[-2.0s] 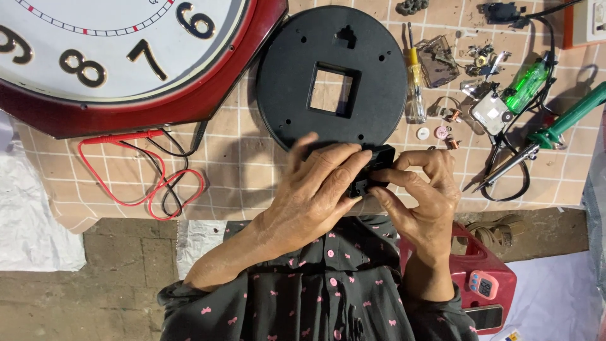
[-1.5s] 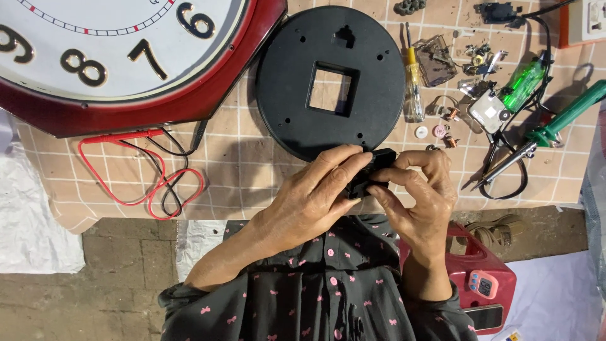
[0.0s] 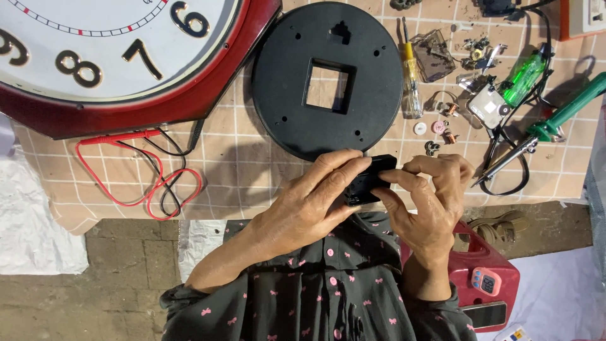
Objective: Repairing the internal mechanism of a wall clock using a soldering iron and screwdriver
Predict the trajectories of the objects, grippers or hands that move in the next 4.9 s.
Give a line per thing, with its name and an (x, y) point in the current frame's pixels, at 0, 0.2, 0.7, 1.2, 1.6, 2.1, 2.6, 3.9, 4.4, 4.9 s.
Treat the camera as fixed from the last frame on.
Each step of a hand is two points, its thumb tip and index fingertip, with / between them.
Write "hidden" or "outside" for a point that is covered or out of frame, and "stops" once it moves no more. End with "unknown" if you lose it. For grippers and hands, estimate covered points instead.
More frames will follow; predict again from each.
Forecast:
black clock movement case: (369, 180) (368, 182) (370, 180) (375, 180) (373, 178) (370, 178) (358, 178) (316, 131) (317, 119) (325, 127)
small white plastic gear: (439, 105) (439, 105) (439, 105) (439, 105) (439, 105) (439, 105) (439, 105) (439, 105) (439, 105) (445, 130)
left hand: (358, 205)/(367, 159) (360, 210)/(365, 163) (358, 207)/(363, 160) (359, 198)/(372, 163) (358, 204)/(368, 161) (361, 204)/(371, 162) (344, 203)/(355, 155) (315, 157)/(296, 110) (322, 145)/(294, 100) (329, 148)/(308, 109)
right hand: (373, 187)/(384, 170) (372, 188)/(384, 178) (414, 186)/(421, 157) (376, 187)/(394, 156) (388, 188)/(402, 178) (377, 184)/(391, 173) (369, 180)/(362, 195) (452, 164)/(450, 162) (463, 153)/(463, 152) (454, 105)/(453, 104)

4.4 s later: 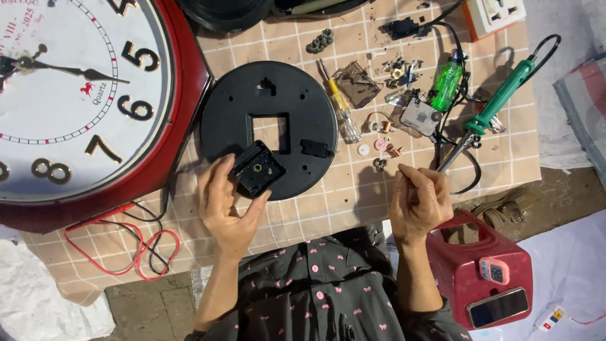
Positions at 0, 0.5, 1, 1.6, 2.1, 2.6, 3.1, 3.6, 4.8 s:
black clock movement case: (257, 170) (264, 175) (265, 176) (272, 189) (277, 202) (279, 205) (282, 204) (271, 201) (292, 212)
small white plastic gear: (374, 126) (379, 150) (386, 178) (370, 177) (363, 193) (364, 200) (363, 204) (325, 217) hidden
left hand: (268, 189)/(230, 160) (275, 192)/(242, 166) (274, 191)/(245, 166) (283, 207)/(247, 180) (287, 220)/(253, 194) (290, 220)/(257, 196) (291, 219)/(259, 194) (282, 217)/(247, 191) (295, 229)/(279, 212)
right hand: (402, 168)/(402, 166) (382, 126)/(379, 127) (383, 175)/(381, 176) (369, 186)/(374, 167) (360, 201)/(361, 187) (365, 207)/(360, 192) (370, 204)/(358, 194) (334, 217)/(327, 207) (300, 219)/(305, 218)

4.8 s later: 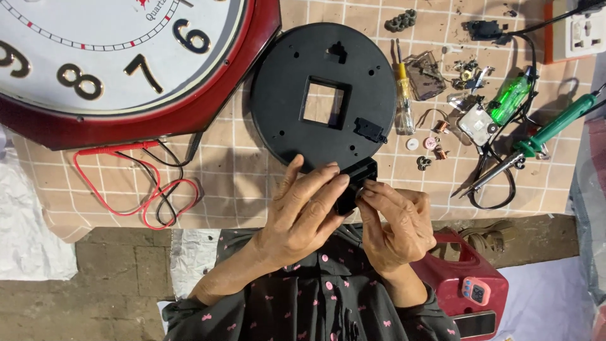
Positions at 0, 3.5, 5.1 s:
black clock movement case: (355, 186) (316, 144) (314, 146)
left hand: (349, 205)/(347, 182) (323, 167)/(291, 126) (322, 165)/(297, 132)

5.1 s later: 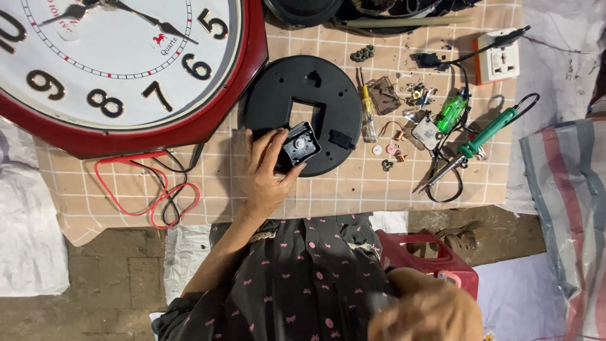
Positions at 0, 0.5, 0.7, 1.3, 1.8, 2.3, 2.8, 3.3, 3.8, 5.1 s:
black clock movement case: (298, 144) (300, 141) (300, 141) (301, 141) (305, 141) (305, 143) (316, 159) (329, 176) (346, 186) (357, 193)
small white plastic gear: (300, 144) (301, 141) (300, 141) (302, 141) (305, 141) (306, 143) (316, 159) (329, 178) (346, 187) (356, 194)
small copper coil: (400, 156) (400, 156) (400, 156) (400, 156) (400, 156) (400, 152) (410, 156) (377, 190) (369, 204) (378, 205)
left hand: (305, 160)/(284, 132) (305, 157)/(284, 129) (305, 158)/(283, 131) (307, 157)/(286, 130) (307, 159)/(290, 129) (310, 159)/(292, 129) (320, 177)/(304, 149) (331, 194)/(317, 166) (346, 202)/(336, 176) (355, 209)/(349, 182)
right hand: (393, 317)/(374, 296) (406, 138)/(413, 130) (370, 129)/(383, 115) (455, 143)/(475, 159) (479, 153)/(485, 159) (404, 156)/(408, 148) (414, 156)/(416, 153) (381, 193)/(383, 190) (370, 208)/(379, 207) (380, 209)/(385, 212)

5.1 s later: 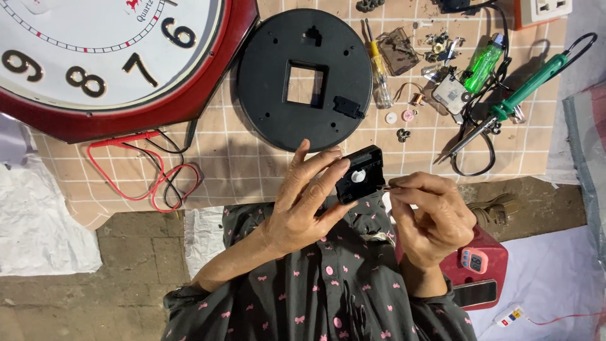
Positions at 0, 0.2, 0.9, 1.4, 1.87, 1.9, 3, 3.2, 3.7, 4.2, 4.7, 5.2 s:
black clock movement case: (359, 174) (359, 177) (359, 184) (362, 187) (362, 190) (362, 190) (352, 177) (352, 176) (354, 180) (355, 186) (355, 177) (349, 181)
small white plastic gear: (358, 176) (358, 179) (359, 186) (362, 189) (362, 193) (362, 193) (352, 178) (352, 177) (354, 181) (354, 187) (354, 179) (349, 182)
small copper coil: (387, 187) (379, 187) (375, 183) (374, 187) (373, 193) (373, 193) (364, 176) (364, 175) (366, 180) (366, 184) (366, 176) hidden
left hand: (359, 193)/(348, 163) (358, 195)/(347, 165) (357, 204)/(347, 171) (361, 211)/(348, 175) (357, 212)/(349, 178) (357, 212)/(349, 179) (349, 197)/(340, 160) (349, 196)/(339, 160) (351, 201)/(340, 163) (352, 205)/(346, 169) (349, 202)/(336, 153) (345, 203)/(335, 158)
right hand: (388, 192)/(394, 195) (382, 181)/(385, 189) (386, 180)/(387, 184) (376, 183)/(382, 178) (372, 189)/(374, 185) (372, 190)/(374, 185) (367, 173)/(368, 171) (364, 174)/(370, 170) (398, 181)/(392, 159) (361, 186)/(359, 188) (361, 178)/(367, 184) (358, 179)/(363, 185)

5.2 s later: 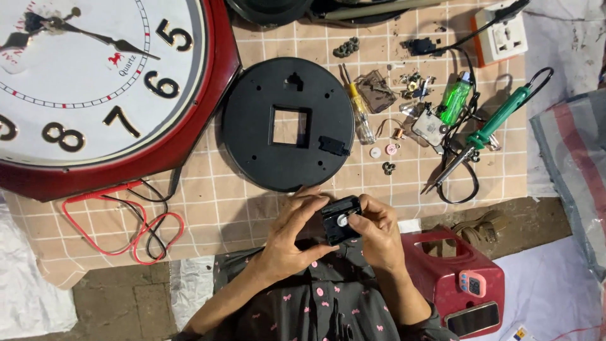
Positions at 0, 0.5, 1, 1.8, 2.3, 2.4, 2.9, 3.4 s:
black clock movement case: (342, 220) (348, 212) (343, 216) (320, 207) (311, 204) (312, 203) (320, 205) (326, 207)
small white plastic gear: (342, 221) (349, 213) (344, 217) (321, 208) (312, 204) (313, 204) (321, 205) (327, 209)
yellow and clear screwdriver: (358, 103) (358, 103) (358, 103) (358, 103) (417, 149) (431, 153) (449, 190) (420, 224)
left hand: (340, 244)/(326, 199) (349, 234)/(335, 190) (345, 237)/(332, 197) (325, 226)/(302, 190) (318, 225)/(290, 188) (318, 226)/(291, 186) (324, 226)/(299, 188) (329, 229)/(305, 192)
right hand: (351, 216)/(356, 222) (356, 207)/(363, 214) (352, 216)/(358, 218) (381, 149)/(376, 126) (467, 154)/(466, 150) (493, 158)/(480, 151) (501, 192)/(483, 181) (441, 229)/(445, 221)

